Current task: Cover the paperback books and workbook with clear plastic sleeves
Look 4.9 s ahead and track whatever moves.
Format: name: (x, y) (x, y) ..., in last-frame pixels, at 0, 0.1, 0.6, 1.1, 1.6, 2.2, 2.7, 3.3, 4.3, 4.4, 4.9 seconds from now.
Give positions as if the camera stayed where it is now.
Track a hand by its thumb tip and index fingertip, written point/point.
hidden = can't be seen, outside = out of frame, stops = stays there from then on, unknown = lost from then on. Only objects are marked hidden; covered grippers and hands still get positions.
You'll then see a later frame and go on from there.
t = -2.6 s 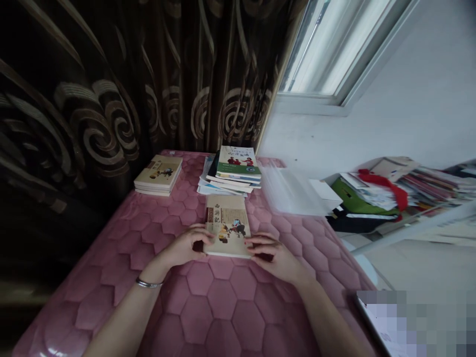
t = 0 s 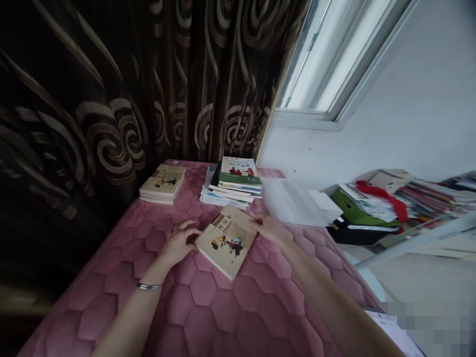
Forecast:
beige illustrated paperback book: (227, 241) (228, 239) (233, 230) stops
left hand: (193, 245)/(201, 234) (190, 236)/(195, 225) (199, 230)/(199, 222) (205, 248)/(205, 226) (205, 243)/(210, 233) (195, 229)/(197, 226) (227, 244)/(229, 240) (206, 241)/(207, 241) (206, 247)/(207, 239) (207, 246)/(209, 237) (203, 241)/(208, 238)
right hand: (251, 221)/(253, 224) (256, 228)/(260, 234) (262, 238)/(259, 237) unknown

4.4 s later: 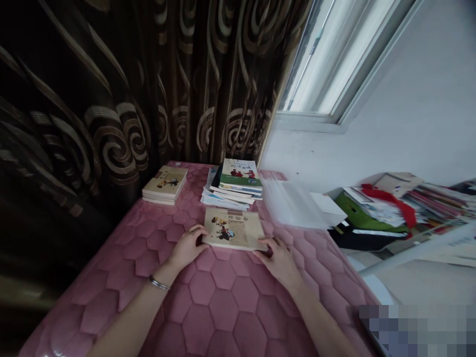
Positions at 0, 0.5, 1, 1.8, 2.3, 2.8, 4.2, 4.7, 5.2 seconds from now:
beige illustrated paperback book: (234, 229) (234, 229) (234, 229) (233, 229) (234, 228) (234, 230) (231, 239) (229, 233) (229, 235)
left hand: (207, 246)/(209, 238) (203, 241)/(208, 239) (202, 243)/(207, 238) (217, 249)/(210, 237) (221, 245)/(217, 234) (221, 253)/(217, 236) (208, 227)/(211, 218) (210, 232)/(214, 216) (209, 242)/(210, 234)
right hand: (257, 250)/(259, 243) (264, 247)/(258, 245) (266, 246)/(258, 243) (250, 250)/(259, 243) (245, 246)/(247, 238) (250, 238)/(246, 229) (247, 236)/(246, 239) (243, 234)/(244, 238) (253, 240)/(247, 233)

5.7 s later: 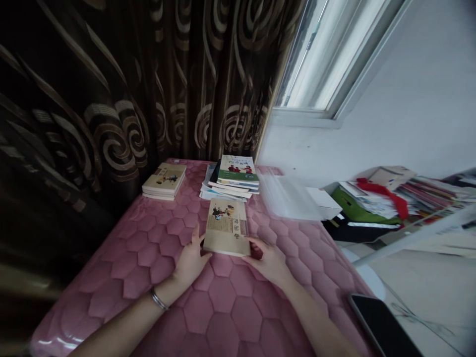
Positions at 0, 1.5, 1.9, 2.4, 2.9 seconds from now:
left hand: (208, 254)/(203, 223) (210, 250)/(211, 249) (205, 249)/(208, 244) (211, 255)/(212, 248) (217, 251)/(218, 249)
right hand: (245, 256)/(243, 238) (241, 253)/(239, 252) (250, 255)/(239, 251) (245, 256)/(239, 251) (230, 251)/(232, 251)

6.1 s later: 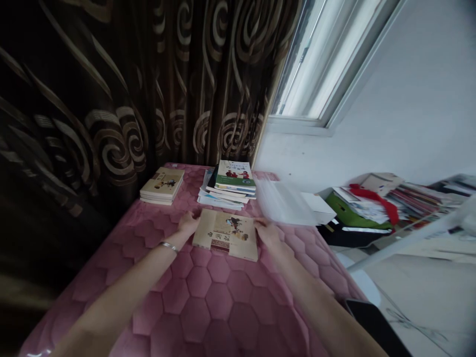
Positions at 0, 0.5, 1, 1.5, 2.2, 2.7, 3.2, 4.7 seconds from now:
beige illustrated paperback book: (227, 234) (229, 231) (229, 229) (229, 230) (229, 231) (229, 230) (227, 229) (222, 251)
left hand: (200, 220)/(197, 217) (200, 235)/(201, 227) (220, 251)/(222, 245) (209, 245)/(211, 246) (202, 247)/(204, 242) (220, 247)/(208, 235) (199, 245)/(207, 235) (195, 231)/(194, 226)
right hand: (254, 224)/(251, 221) (255, 232)/(253, 227) (235, 249)/(239, 246) (245, 251)/(249, 250) (256, 253)/(255, 253) (235, 248)/(252, 244) (259, 253)/(249, 245) (236, 238)/(233, 245)

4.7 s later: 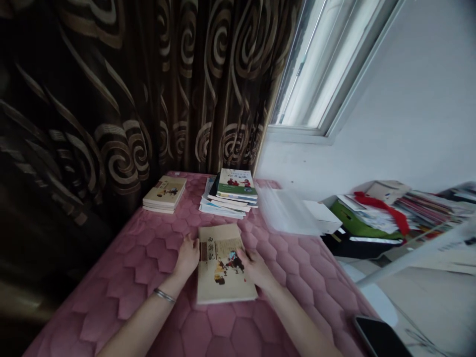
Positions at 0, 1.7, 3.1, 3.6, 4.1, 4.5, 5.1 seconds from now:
beige illustrated paperback book: (224, 262) (232, 223) (230, 239) (212, 245) (171, 188) (166, 188) (164, 188)
left hand: (196, 240)/(196, 235) (219, 226)/(215, 218) (218, 227)/(213, 230) (198, 249)/(196, 240) (155, 196)/(155, 191) (150, 199)/(150, 192) (149, 203)/(149, 201)
right hand: (238, 248)/(235, 255) (251, 228)/(249, 227) (246, 225)/(240, 236) (229, 240)/(227, 244) unknown

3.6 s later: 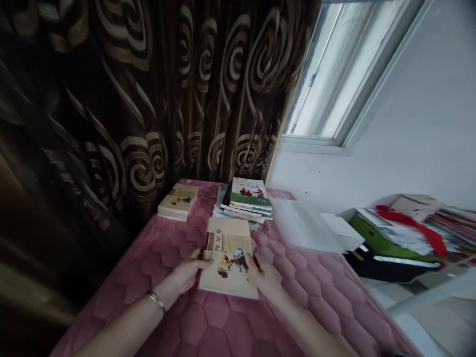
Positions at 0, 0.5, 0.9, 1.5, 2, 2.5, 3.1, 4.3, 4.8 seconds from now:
beige illustrated paperback book: (229, 257) (187, 196) (180, 195) stops
clear plastic sleeve: hidden hidden hidden hidden hidden hidden (309, 218) (307, 217) (249, 272)
left hand: (215, 260)/(212, 250) (171, 203)/(171, 198) (165, 206)/(165, 198) (163, 210)/(163, 208) (163, 209)/(162, 209) (160, 219)/(158, 212) (229, 266)/(229, 255) (225, 259)/(229, 255) (220, 257)/(220, 247)

